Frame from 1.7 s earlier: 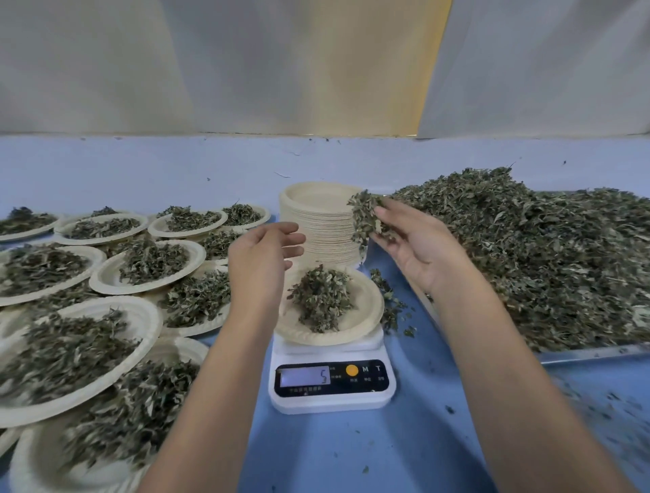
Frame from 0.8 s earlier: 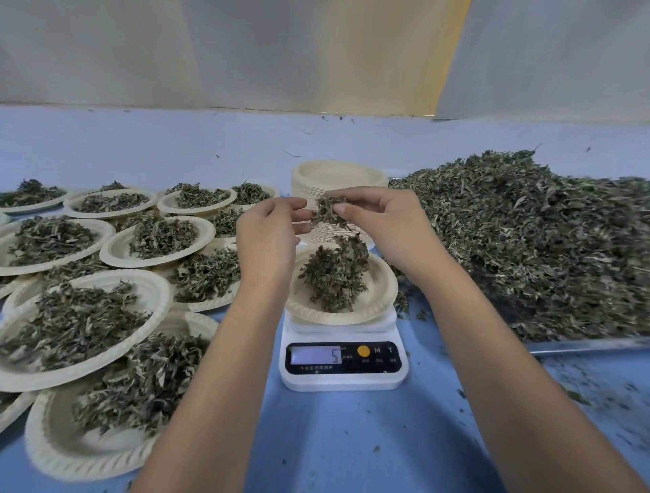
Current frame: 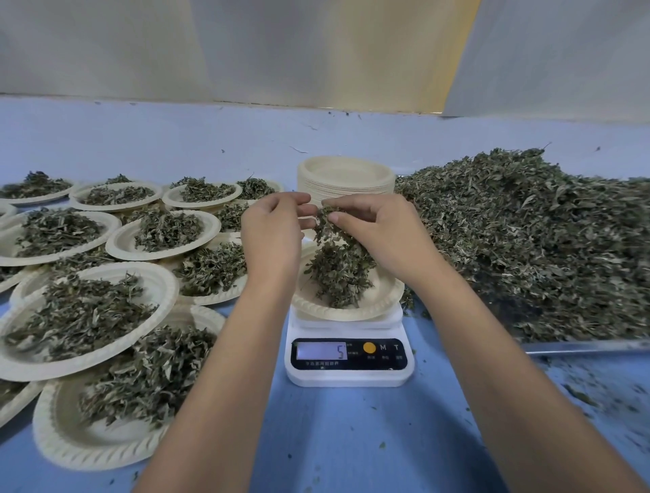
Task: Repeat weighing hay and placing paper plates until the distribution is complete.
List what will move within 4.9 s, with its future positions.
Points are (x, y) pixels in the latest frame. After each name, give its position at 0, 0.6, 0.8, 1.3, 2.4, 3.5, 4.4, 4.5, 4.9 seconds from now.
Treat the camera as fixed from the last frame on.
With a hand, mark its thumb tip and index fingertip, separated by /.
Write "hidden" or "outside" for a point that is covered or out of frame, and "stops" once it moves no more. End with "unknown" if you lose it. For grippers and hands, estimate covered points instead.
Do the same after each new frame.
pinch of hay: hidden hidden hidden hidden hidden (337, 213) (299, 234) (295, 237) (280, 245)
left hand: (286, 205)/(310, 196) (287, 205)/(312, 197) (289, 205)/(314, 199) (303, 207)/(328, 201) (343, 204)/(367, 199) (294, 201)/(317, 188) (310, 202)/(328, 203) (315, 208)/(336, 205) (270, 224)/(298, 214)
right hand: (329, 212)/(322, 199) (342, 200)/(332, 197) (345, 200)/(334, 197) (363, 201)/(352, 192) (450, 272)/(430, 252) (336, 214)/(341, 203) (328, 205)/(321, 199) (320, 220)/(313, 203) (338, 233)/(349, 217)

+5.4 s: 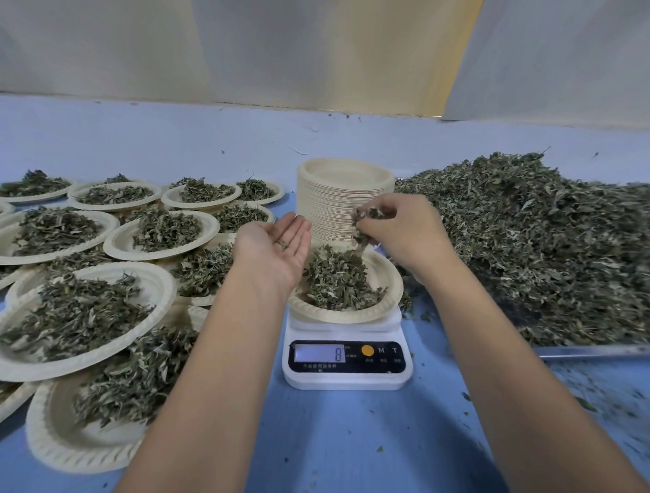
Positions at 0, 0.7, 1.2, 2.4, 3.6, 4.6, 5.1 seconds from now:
bunch of hay leaves: (367, 224) (324, 228) (281, 227) (288, 227) (283, 233) (296, 233) (292, 235)
left hand: (277, 224)/(304, 212) (323, 218)/(342, 210) (276, 218)/(291, 206) (284, 213)/(291, 199) (279, 218)/(288, 211) (288, 214)/(311, 214) (284, 216)/(303, 215)
right hand: (357, 220)/(351, 213) (313, 227)/(304, 211) (348, 209)/(337, 192) (311, 258)/(308, 238) (329, 231)/(325, 226) (345, 231)/(347, 235) (336, 257)/(338, 250)

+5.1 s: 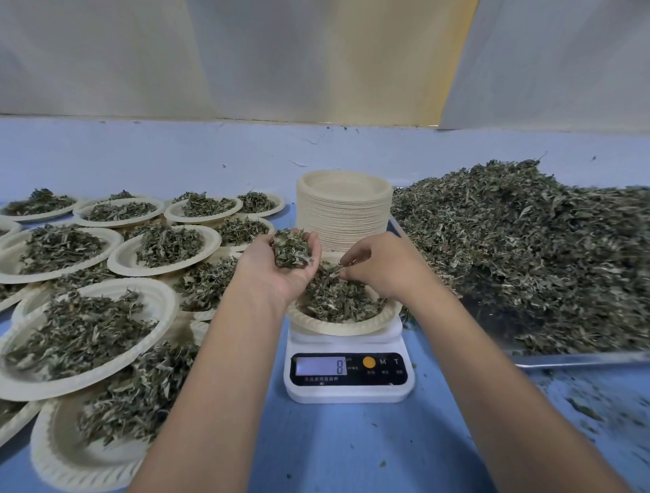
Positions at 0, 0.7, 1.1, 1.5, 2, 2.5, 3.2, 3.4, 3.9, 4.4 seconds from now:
bunch of hay leaves: (291, 248) (318, 246) (312, 248) (292, 243) (310, 242) (474, 259) hidden hidden hidden hidden
left hand: (284, 230)/(302, 228) (313, 229)/(337, 222) (314, 225)/(332, 221) (288, 222)/(301, 227) (307, 223)/(320, 222) (464, 234)/(466, 235) (467, 249)/(486, 250) (428, 238)/(439, 237) (281, 222)/(284, 215) (281, 259)/(278, 247)
right hand: (336, 269)/(337, 262) (330, 225)/(325, 215) (322, 232)/(313, 226) (343, 222)/(331, 220) (356, 216)/(341, 217) (508, 236)/(494, 234) (488, 249)/(480, 232) (449, 246)/(446, 226) (401, 244)/(385, 228) (388, 256)/(375, 238)

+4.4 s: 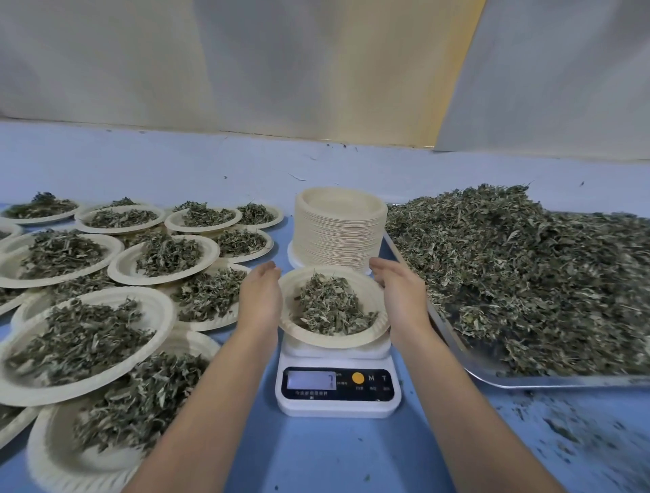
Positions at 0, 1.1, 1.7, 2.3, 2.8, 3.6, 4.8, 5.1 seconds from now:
paper plate with hay: (333, 305) (106, 250) outside outside outside stops
paper plate: (340, 204) (340, 204) (340, 204) (340, 204) (340, 204) (340, 204) (312, 210) (326, 256)
left hand: (277, 273)/(274, 262) (16, 251)/(20, 223) outside outside outside/(30, 235) (277, 219)/(294, 212) (262, 215)/(269, 228) (269, 251)/(263, 233)
right hand: (380, 275)/(368, 257) (163, 241)/(161, 244) (17, 270)/(29, 295) (28, 285)/(31, 297) (81, 237)/(91, 257) (326, 210)/(323, 211) (297, 249)/(292, 238) (382, 224)/(377, 213)

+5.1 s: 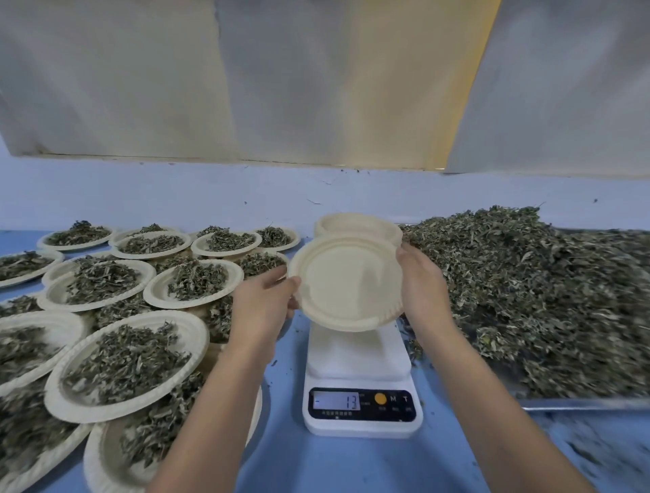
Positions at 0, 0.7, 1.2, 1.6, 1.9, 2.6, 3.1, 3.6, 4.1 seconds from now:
paper plate: (347, 282) (352, 332) stops
left hand: (295, 277)/(290, 261) (281, 305)/(295, 323) (305, 288)/(321, 297) (419, 283)/(441, 292) (435, 273)/(456, 282) (413, 263)/(438, 270) (408, 262)/(432, 267) (402, 262)/(424, 268) (400, 262)/(422, 267)
right hand: (399, 251)/(394, 239) (403, 296)/(410, 321) (433, 286)/(418, 279) (476, 321)/(476, 357) (456, 307)/(453, 321) (469, 292)/(459, 288) (430, 302)/(424, 285) (433, 314)/(425, 292) (449, 294)/(449, 293)

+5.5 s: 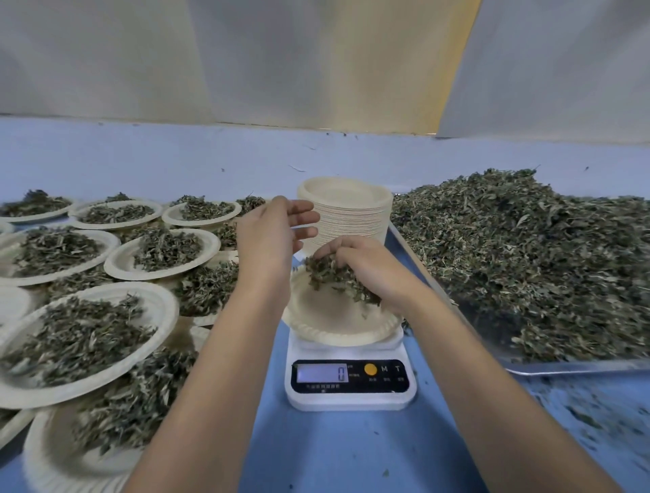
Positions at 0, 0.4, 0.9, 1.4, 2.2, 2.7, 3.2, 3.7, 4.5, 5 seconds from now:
handful of hay: (338, 275) (346, 259) (350, 251) (345, 252) (351, 246) (346, 249) (350, 241) (353, 246) (334, 292) (334, 292)
left hand: (284, 208)/(309, 208) (276, 209)/(301, 206) (280, 212)/(304, 211) (276, 213)/(300, 211) (271, 216)/(295, 215) (267, 216)/(293, 217) (267, 218)/(291, 217) (268, 219)/(292, 218) (270, 218)/(296, 218) (285, 221)/(309, 222)
right hand: (335, 255)/(313, 255) (327, 247)/(321, 239) (358, 246)/(325, 225) (334, 249)/(328, 225) (340, 218)/(339, 221) (335, 223)/(336, 219) (341, 216)/(344, 207) (341, 225)/(341, 213) (338, 240)/(332, 227) (336, 243)/(333, 228)

